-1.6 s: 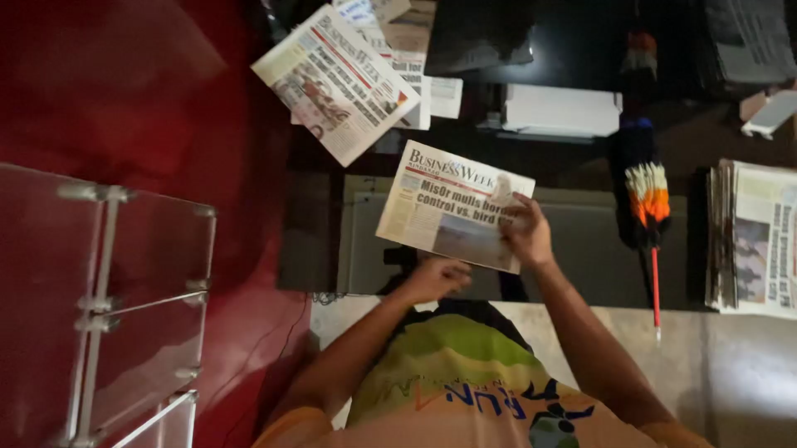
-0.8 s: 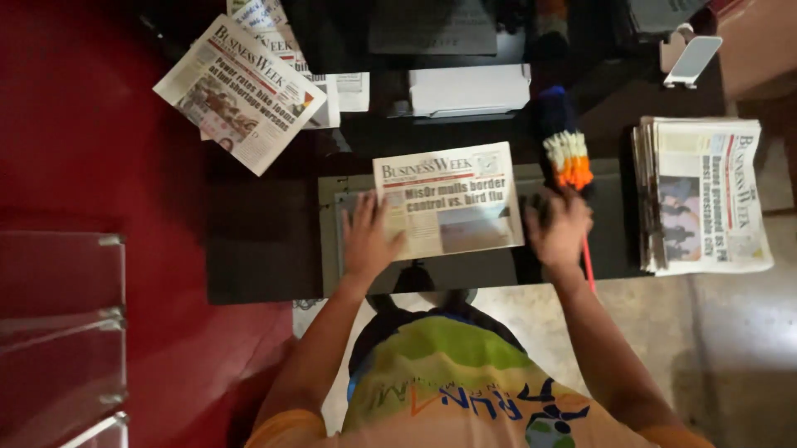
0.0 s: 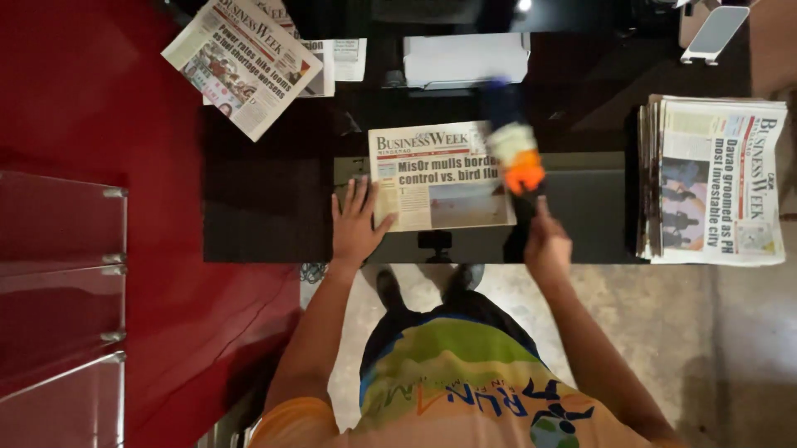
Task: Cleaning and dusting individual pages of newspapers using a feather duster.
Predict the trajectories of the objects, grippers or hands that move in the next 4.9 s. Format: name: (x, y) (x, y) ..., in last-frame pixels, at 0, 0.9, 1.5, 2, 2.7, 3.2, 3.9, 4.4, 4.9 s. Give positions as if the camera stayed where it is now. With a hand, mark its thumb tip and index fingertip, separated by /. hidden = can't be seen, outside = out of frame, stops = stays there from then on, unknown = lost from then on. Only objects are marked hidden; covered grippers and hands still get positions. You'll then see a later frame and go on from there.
multicolored feather duster with red handle: (523, 173) (400, 207) (466, 205) (474, 219) (548, 200) (466, 200) (452, 223) (445, 189) (519, 177)
left hand: (392, 216)/(375, 182) (385, 221)/(381, 213) (378, 218)/(381, 207) (379, 215)/(377, 211) (378, 214)/(382, 208) (374, 183)/(385, 162) (383, 185)/(387, 173) (394, 212)/(404, 197) (418, 246)/(421, 214)
right hand: (536, 227)/(542, 197) (440, 244)/(425, 219) (503, 250)/(488, 220) (506, 259)/(496, 237) (558, 249)/(560, 223) (490, 241)/(486, 216) (487, 261)/(481, 236) (483, 235)/(472, 211) (528, 237)/(528, 211)

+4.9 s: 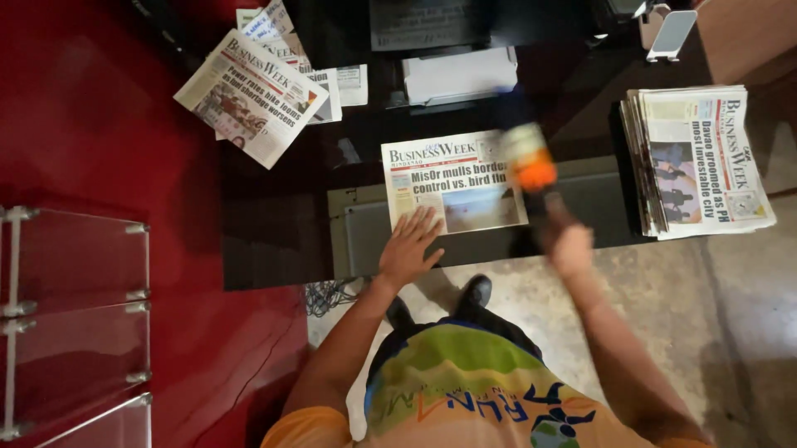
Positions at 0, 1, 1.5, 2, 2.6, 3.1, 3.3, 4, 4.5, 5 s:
BusinessWeek newspaper with bird flu headline: (453, 184) (453, 184) (453, 184) (457, 195) (462, 198) (472, 184) (488, 178) (503, 226) (545, 161) (425, 211)
multicolored feather duster with red handle: (533, 171) (602, 160) (608, 143) stops
left hand: (443, 251)/(442, 220) (433, 230)/(428, 210) (402, 174)/(383, 152) (403, 174)/(388, 160) (422, 179)/(412, 166) (410, 175)/(402, 147) (398, 158)/(377, 121) (451, 216)/(429, 213) (418, 183)/(412, 151) (374, 171)/(372, 135)
right hand: (549, 228)/(546, 203) (607, 207)/(611, 186) (571, 198)/(588, 171) (511, 231)/(519, 202) (510, 231)/(523, 201) (533, 201)/(540, 170) (550, 182)/(585, 138) (588, 193)/(585, 171) (588, 184)/(592, 178) (526, 243)/(533, 246)

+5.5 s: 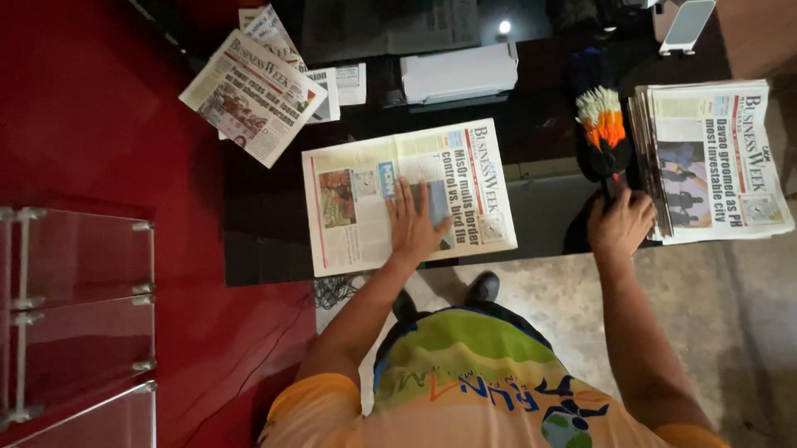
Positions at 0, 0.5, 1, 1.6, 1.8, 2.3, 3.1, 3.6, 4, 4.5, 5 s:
BusinessWeek newspaper with bird flu headline: (408, 197) (414, 194) (414, 194) (430, 176) (431, 185) stops
multicolored feather duster with red handle: (605, 131) (569, 134) (479, 172) (340, 193) (450, 229) (359, 208) (460, 177) (319, 175) (406, 203) (432, 162) (439, 198)
left hand: (452, 219)/(421, 181) (457, 214)/(420, 174) (444, 257)/(440, 230) (358, 272)/(349, 249) (416, 300)/(420, 277) (372, 299)/(372, 275) (422, 267)/(424, 244) (328, 254)/(321, 235) (374, 276)/(379, 271) (439, 262)/(427, 231) (398, 249)/(375, 218)
right hand: (597, 201)/(618, 183) (552, 205)/(543, 200) (481, 218)/(484, 207) (487, 214)/(488, 185) (491, 216)/(495, 195) (491, 213)/(494, 184) (488, 222)/(492, 191) (490, 223)/(493, 191) (491, 223)/(495, 191) (438, 233)/(440, 209) (495, 238)/(483, 222)

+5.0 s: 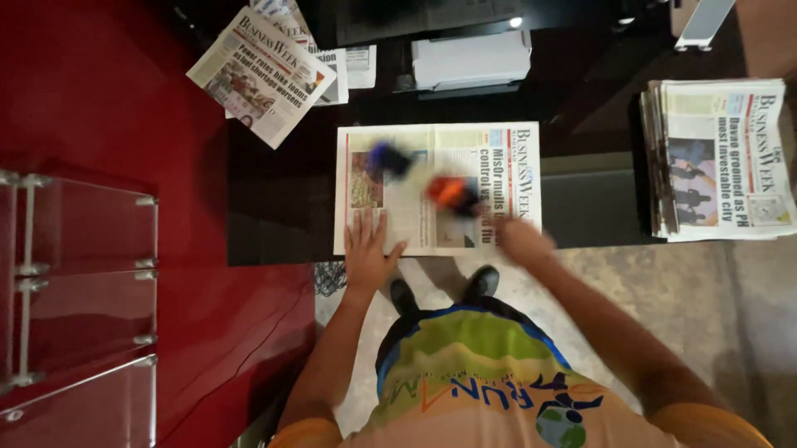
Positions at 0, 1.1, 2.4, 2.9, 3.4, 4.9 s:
BusinessWeek newspaper with bird flu headline: (438, 188) (438, 188) (438, 188) (438, 188) (438, 188) (505, 189)
multicolored feather duster with red handle: (448, 192) (473, 230) (529, 142) (483, 224) (608, 133) (586, 108)
left hand: (404, 243)/(382, 211) (409, 250)/(389, 210) (404, 254)/(393, 215) (410, 254)/(399, 215) (443, 249)/(450, 222) (487, 175)/(488, 173)
right hand: (503, 234)/(490, 217) (522, 285)/(511, 266) (548, 204)/(548, 188) (524, 278)/(518, 265) (599, 198)/(602, 184) (611, 185)/(573, 180)

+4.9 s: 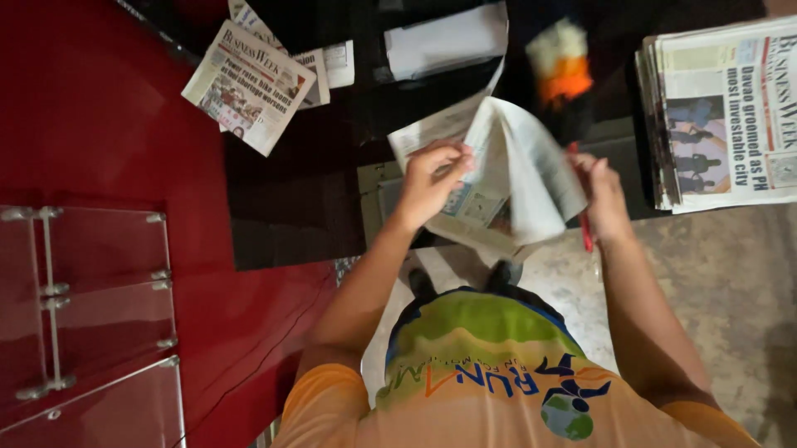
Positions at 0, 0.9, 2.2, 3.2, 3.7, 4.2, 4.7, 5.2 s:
BusinessWeek newspaper with bird flu headline: (489, 174) (456, 170) (459, 179) (432, 181) stops
multicolored feather duster with red handle: (564, 81) (603, 93) stops
left hand: (469, 161)/(471, 159) (492, 197)/(489, 162) (512, 225)/(521, 211) (484, 202)/(470, 181) (484, 210)/(474, 189) (483, 210)/(474, 182) stops
right hand: (601, 160)/(565, 158) (568, 163)/(576, 148) (532, 177)/(497, 180) (494, 188)/(472, 179) (495, 183)/(475, 171) (491, 187)/(479, 171) stops

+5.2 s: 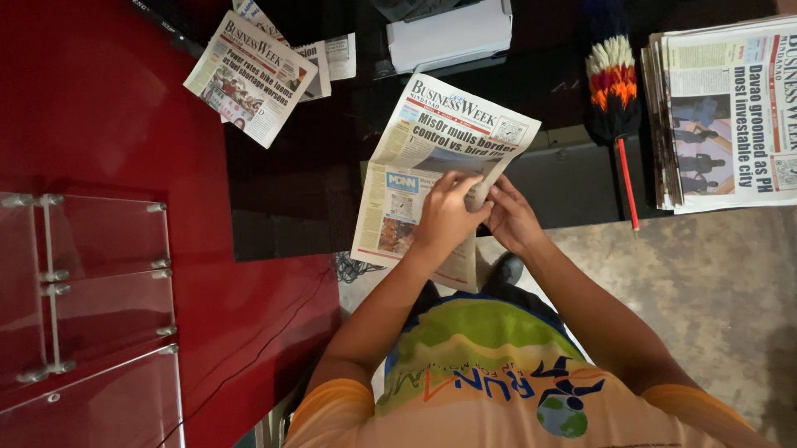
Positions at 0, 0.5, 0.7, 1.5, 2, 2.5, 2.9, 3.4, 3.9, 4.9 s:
BusinessWeek newspaper with bird flu headline: (437, 177) (438, 177) (438, 177) (435, 179) (434, 178) (433, 178) (432, 176) (442, 171) (438, 179) (448, 189)
left hand: (488, 203)/(481, 176) (483, 194)/(479, 170) (484, 197)/(478, 169) (483, 197)/(480, 171) (481, 198)/(479, 172) (479, 198)/(482, 170) (498, 217)/(482, 180) (444, 256)/(443, 243) (442, 259)/(429, 248) (386, 232)/(387, 225)
right hand: (494, 187)/(483, 168) (495, 190)/(486, 168) (494, 189)/(486, 167) (495, 189)/(488, 168) (493, 189)/(491, 168) (490, 188)/(488, 166) (489, 192)/(494, 160) (501, 186)/(506, 162) (509, 195)/(480, 195) (503, 194)/(523, 180)

